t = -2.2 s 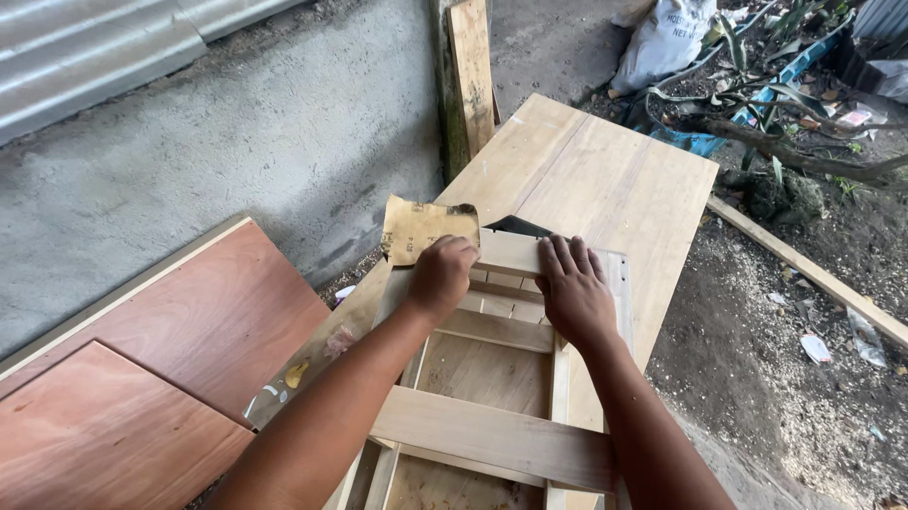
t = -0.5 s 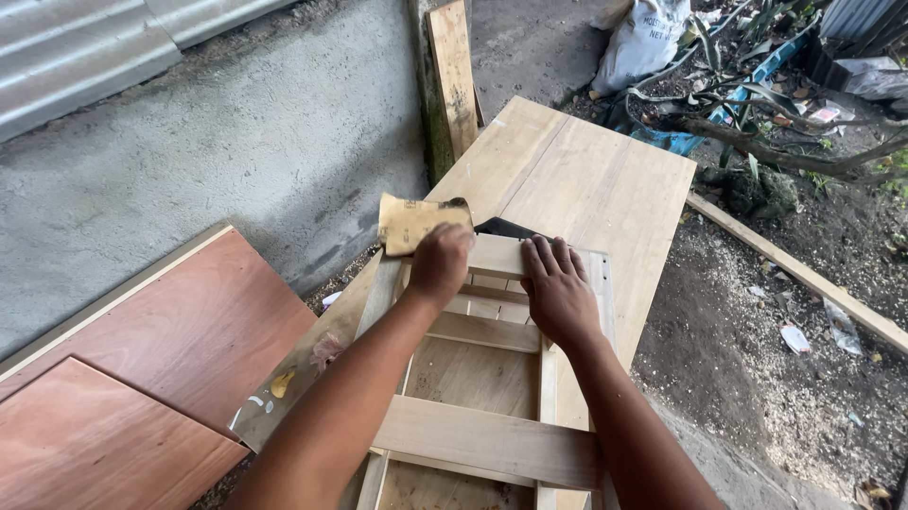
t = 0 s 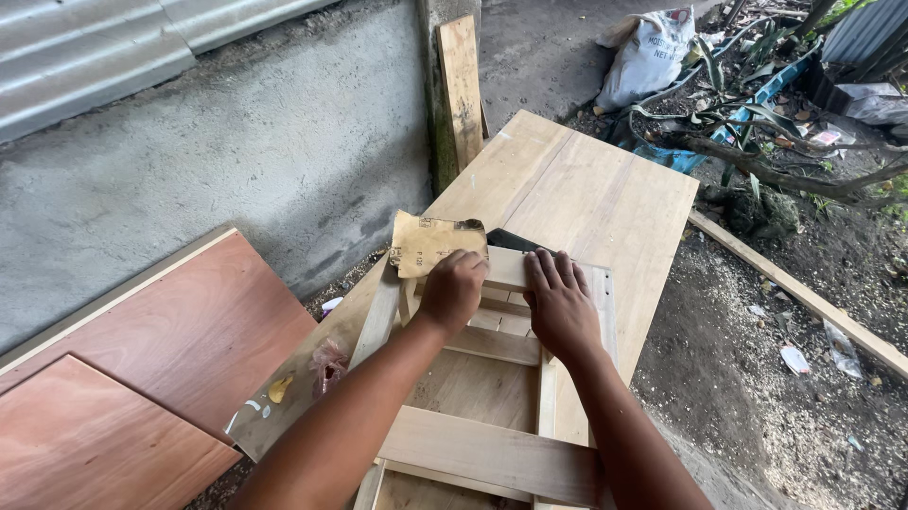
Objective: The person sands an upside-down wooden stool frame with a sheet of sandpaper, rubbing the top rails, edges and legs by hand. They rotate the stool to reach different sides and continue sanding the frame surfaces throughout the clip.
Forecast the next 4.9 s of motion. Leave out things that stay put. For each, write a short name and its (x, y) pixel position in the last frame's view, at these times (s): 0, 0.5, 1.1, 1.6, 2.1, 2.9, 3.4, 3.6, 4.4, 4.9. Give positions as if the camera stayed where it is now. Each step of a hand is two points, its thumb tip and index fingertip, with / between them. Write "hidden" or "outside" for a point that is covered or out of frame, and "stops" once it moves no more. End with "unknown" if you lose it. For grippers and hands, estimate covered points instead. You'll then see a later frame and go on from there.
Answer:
yellow sandpaper sheet: (436, 242) (436, 229) (391, 237) (382, 230) (379, 224) (382, 233) (391, 231) (400, 238) (417, 242) (424, 232)
left hand: (481, 262)/(488, 263) (479, 259)/(485, 263) (427, 250)/(439, 255) (417, 240)/(430, 245) (422, 235)/(428, 239) (432, 239)/(437, 244) (439, 245)/(444, 249) (445, 249)/(453, 249) (457, 259)/(468, 260) (463, 255)/(473, 256)

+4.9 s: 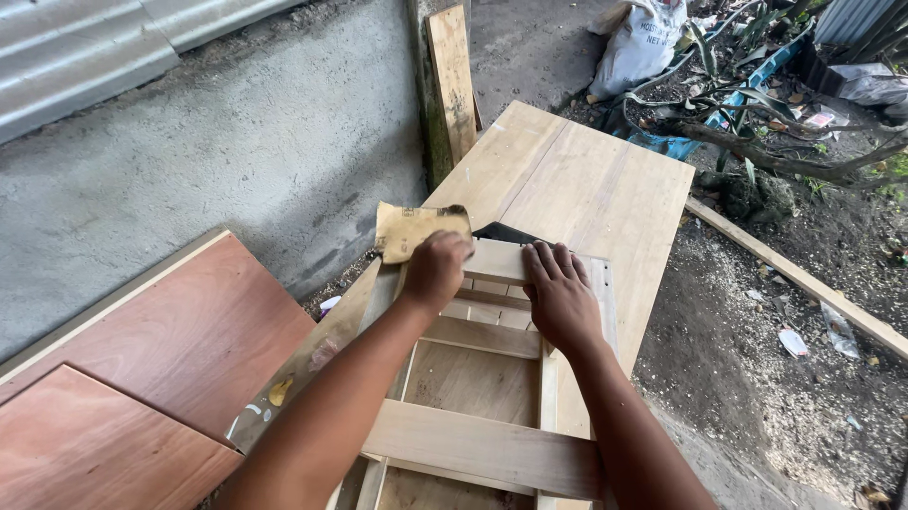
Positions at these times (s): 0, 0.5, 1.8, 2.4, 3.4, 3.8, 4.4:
yellow sandpaper sheet: (420, 228) (420, 228) (427, 242) (414, 239) (423, 232) (435, 235) (443, 242)
left hand: (460, 250)/(471, 251) (459, 253)/(467, 255) (463, 268)/(470, 270) (455, 263)/(462, 263) (457, 264)/(467, 264) (470, 267)/(480, 266) (482, 263)/(493, 264)

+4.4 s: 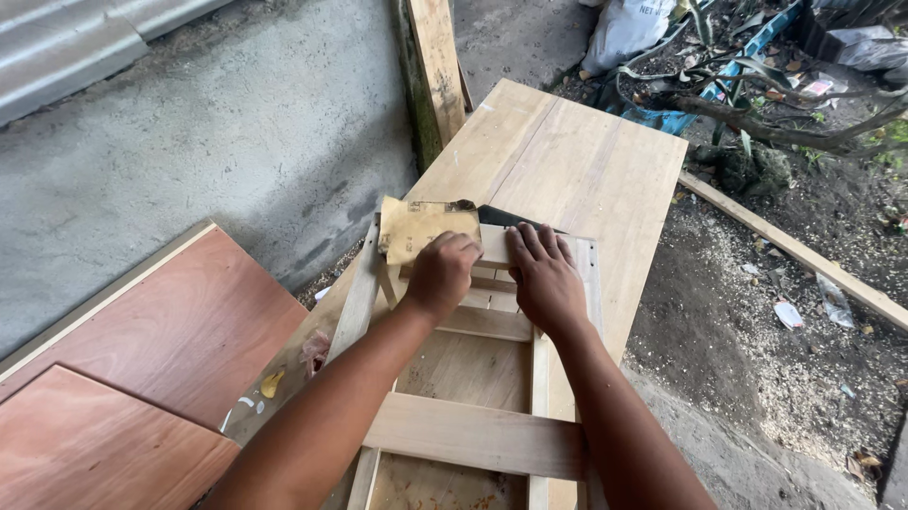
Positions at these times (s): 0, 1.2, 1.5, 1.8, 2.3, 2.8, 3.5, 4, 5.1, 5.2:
yellow sandpaper sheet: (427, 227) (445, 228) (440, 212) (446, 216) (449, 213) (466, 211) (470, 212) (475, 213) (398, 214) (417, 216)
left hand: (467, 247)/(478, 248) (485, 250)/(493, 251) (492, 229)/(495, 231) (492, 233)/(502, 233) (503, 230)/(507, 235) (508, 238)/(514, 241) (521, 235)/(523, 239) (529, 231)/(529, 239) (432, 240)/(443, 240) (450, 245)/(463, 245)
right hand: (513, 265)/(513, 226) (514, 266)/(514, 228) (515, 268)/(516, 229) (513, 266)/(538, 219) (512, 275)/(568, 231) (513, 273)/(568, 228) (515, 272)/(566, 230) (527, 276)/(566, 231) (567, 290)/(595, 248) (568, 291)/(595, 250)

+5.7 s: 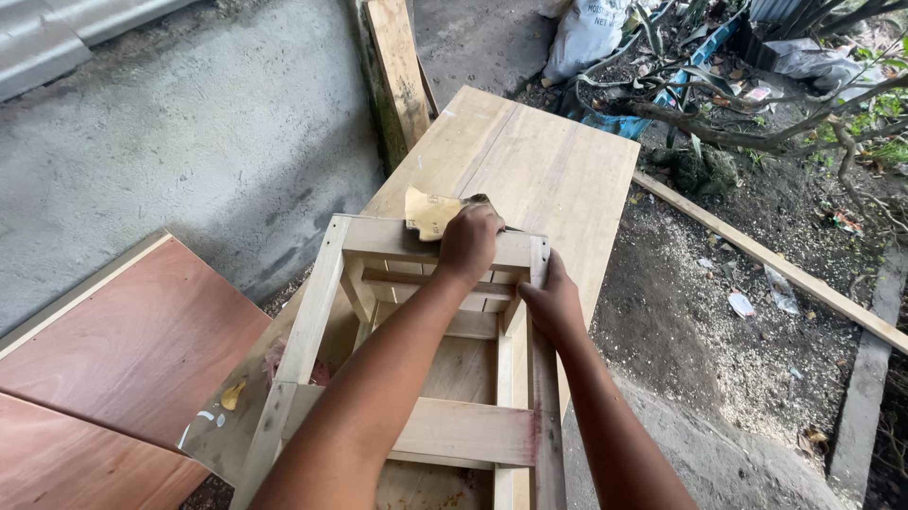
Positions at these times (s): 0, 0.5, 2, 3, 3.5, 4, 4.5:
yellow sandpaper sheet: (441, 214) (454, 225) (412, 250) (453, 225) (399, 222) (343, 225) (356, 225)
wooden stool frame: (421, 371) (419, 370) (424, 368) (419, 371) (411, 368) (399, 371) (410, 366)
left hand: (497, 232)/(499, 236) (495, 245)/(501, 249) (427, 274)/(445, 272) (484, 256)/(489, 267) (430, 252)/(440, 254) (396, 245)/(407, 239) (401, 241)/(405, 241)
right hand: (522, 288)/(546, 249) (518, 287)/(539, 252) (524, 286)/(545, 244) (518, 287)/(542, 247) (510, 283)/(525, 256) (512, 282)/(529, 251) (515, 281)/(534, 249)

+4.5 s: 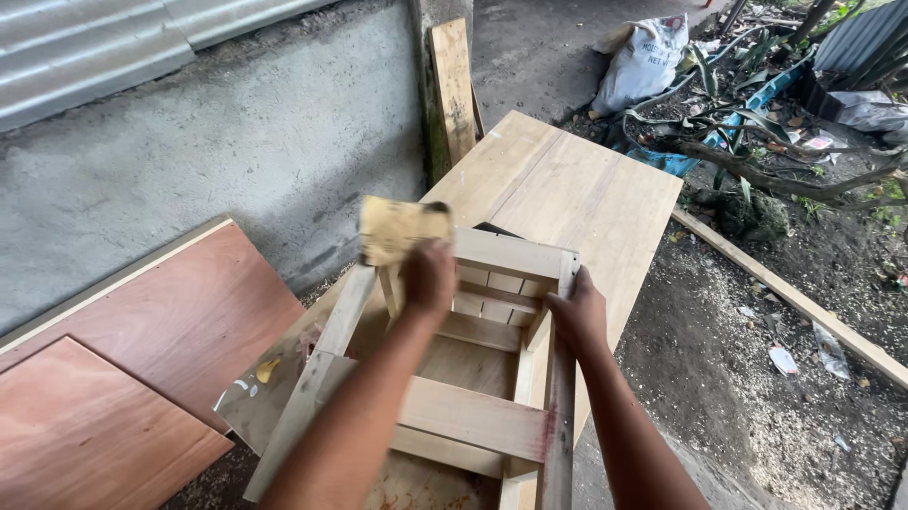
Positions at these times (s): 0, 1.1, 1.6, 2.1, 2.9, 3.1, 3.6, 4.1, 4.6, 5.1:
yellow sandpaper sheet: (403, 228) (409, 228) (367, 220) (389, 225) (430, 218) (361, 213) (466, 222) (406, 210) (398, 198) (404, 209)
left hand: (443, 247)/(446, 247) (452, 255)/(458, 250) (417, 230)/(420, 234) (432, 240)/(432, 247) (466, 234)/(467, 246) (411, 224)/(413, 228) (509, 241)/(509, 250) (440, 217)/(448, 221) (447, 217)/(452, 222) (455, 221)/(457, 228)

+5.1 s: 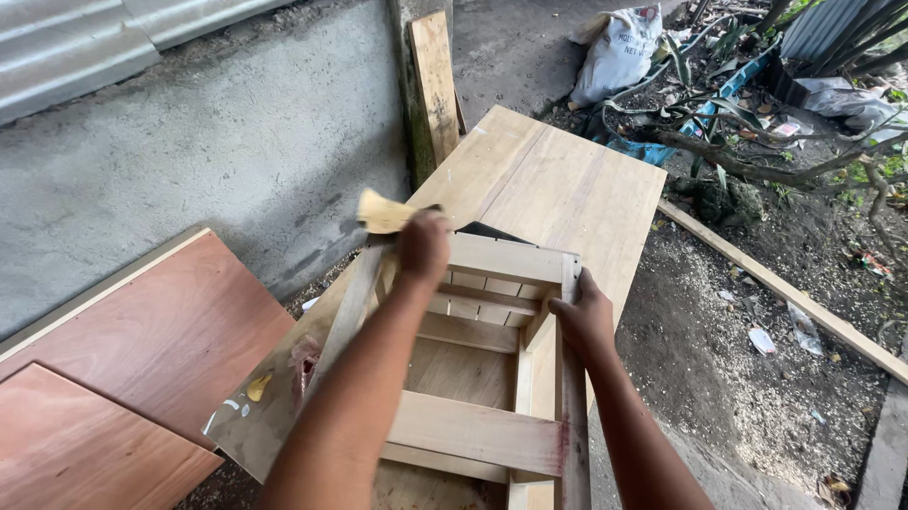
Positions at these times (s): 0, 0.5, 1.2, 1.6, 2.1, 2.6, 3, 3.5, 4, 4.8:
yellow sandpaper sheet: (393, 214) (373, 220) (538, 241) (542, 296) (538, 304) (529, 266) (533, 310) (545, 302) (544, 319) (544, 334)
left hand: (446, 225)/(448, 232) (419, 224)/(426, 225) (576, 278)/(580, 283) (566, 345)/(569, 354) (575, 349)/(581, 350) (578, 302)/(586, 303) (584, 353)/(583, 360) (568, 303)/(557, 301) (560, 323)/(568, 333) (563, 326)/(562, 342)
right hand: (552, 304)/(578, 271) (550, 304)/(575, 268) (542, 353)/(572, 309) (569, 372)/(574, 336) (581, 377)/(571, 349) (586, 386)/(576, 348) (594, 371)/(576, 360) (581, 353)/(593, 331) (579, 358)/(604, 328) (588, 362)/(602, 331)

